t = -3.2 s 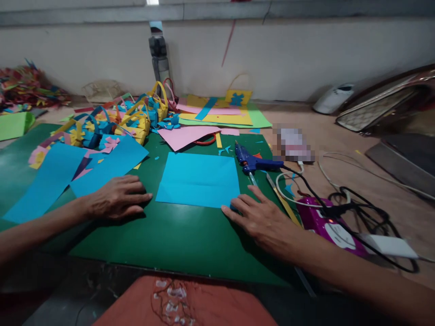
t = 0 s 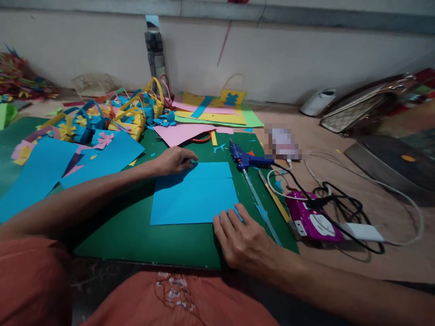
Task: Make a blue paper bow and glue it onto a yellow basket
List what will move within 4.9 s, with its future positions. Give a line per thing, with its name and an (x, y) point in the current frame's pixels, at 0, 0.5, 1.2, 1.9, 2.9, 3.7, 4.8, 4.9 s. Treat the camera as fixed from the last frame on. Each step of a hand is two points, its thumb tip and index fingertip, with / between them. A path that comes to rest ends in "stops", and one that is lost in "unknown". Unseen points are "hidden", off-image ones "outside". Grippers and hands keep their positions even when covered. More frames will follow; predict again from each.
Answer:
blue paper sheet: (195, 192) (193, 195) (196, 188) (197, 187) (191, 181) stops
left hand: (192, 164)/(197, 162) (197, 199)/(202, 190) (184, 202)/(174, 203) (188, 196)/(197, 189) (197, 240)/(200, 194) (198, 243)/(197, 195) unknown
right hand: (221, 229)/(213, 217) (228, 229)/(225, 232) (214, 195)/(222, 200) (212, 191)/(218, 198) (206, 185)/(214, 191) stops

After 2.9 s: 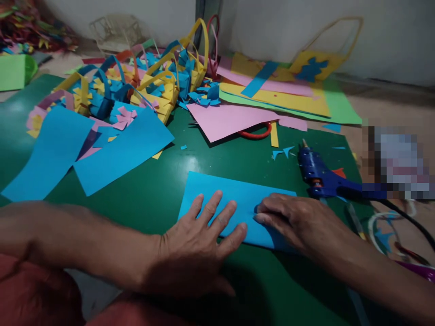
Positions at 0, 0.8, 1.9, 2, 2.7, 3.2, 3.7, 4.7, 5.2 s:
right hand: (255, 211)/(267, 224) (255, 211)/(265, 223) (253, 212)/(267, 224) (253, 213)/(266, 223) (269, 218)/(273, 228) (268, 217)/(274, 225) (269, 216)/(276, 228) stops

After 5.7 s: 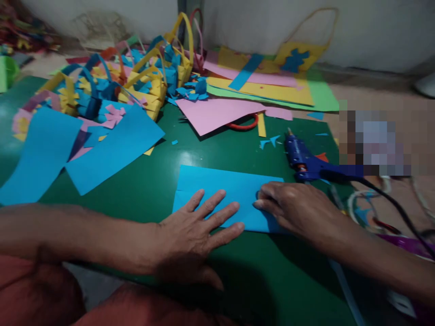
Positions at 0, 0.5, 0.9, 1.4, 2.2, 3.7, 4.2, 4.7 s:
right hand: (256, 198)/(268, 209) (253, 197)/(267, 208) (255, 198)/(267, 208) (255, 198)/(269, 209) (277, 211)/(274, 208) (282, 208)/(286, 213) (297, 207)/(296, 211) (243, 254)/(247, 225)

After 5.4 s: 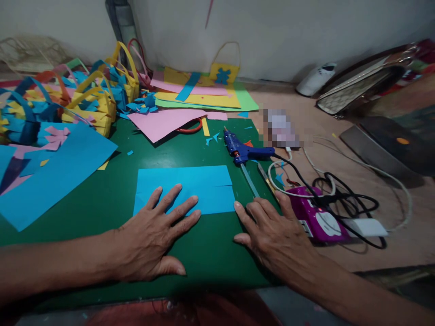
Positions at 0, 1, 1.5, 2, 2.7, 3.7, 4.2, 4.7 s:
left hand: (186, 278)/(201, 214) (186, 269)/(200, 210) (185, 273)/(200, 210) (184, 274)/(200, 208) (161, 273)/(180, 209) (161, 234)/(157, 225) (192, 247)/(201, 199) (194, 246)/(198, 195)
right hand: (232, 230)/(235, 205) (205, 231)/(204, 211) (194, 232)/(201, 213) (195, 230)/(200, 212) (198, 233)/(199, 211) (197, 232)/(199, 210) (198, 229)/(199, 210) (212, 235)/(217, 233)

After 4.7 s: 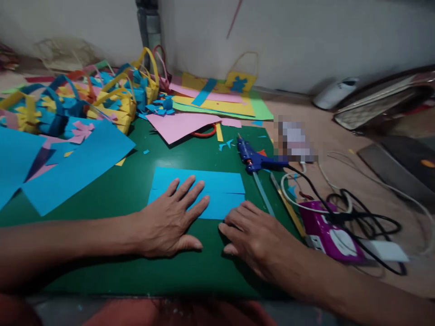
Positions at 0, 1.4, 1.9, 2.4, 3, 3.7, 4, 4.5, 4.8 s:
right hand: (223, 242)/(227, 240) (222, 181)/(218, 172) (239, 191)/(235, 192) (237, 191)/(237, 190) (232, 189)/(235, 196) (231, 189)/(234, 195) (232, 191)/(235, 197) (227, 193)/(223, 186) (227, 194)/(222, 188)

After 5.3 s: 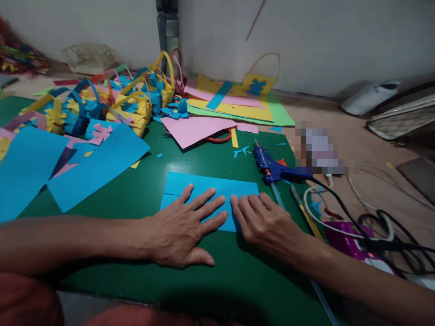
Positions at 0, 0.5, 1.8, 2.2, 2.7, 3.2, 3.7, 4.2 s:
long blue paper piece: (99, 166) (99, 166) (99, 166) (99, 166) (88, 167) stops
left hand: (217, 269)/(229, 215) (217, 272)/(229, 219) (216, 229)/(207, 183) (188, 208)/(176, 169) (147, 182)/(147, 174) (224, 234)/(226, 194) (218, 232)/(224, 199) (222, 233)/(224, 196)
right hand: (240, 206)/(235, 198) (223, 226)/(225, 203) (219, 229)/(224, 200) (219, 230)/(223, 200) (220, 231)/(223, 199) (221, 227)/(222, 199) (268, 205)/(263, 210) (244, 202)/(262, 214)

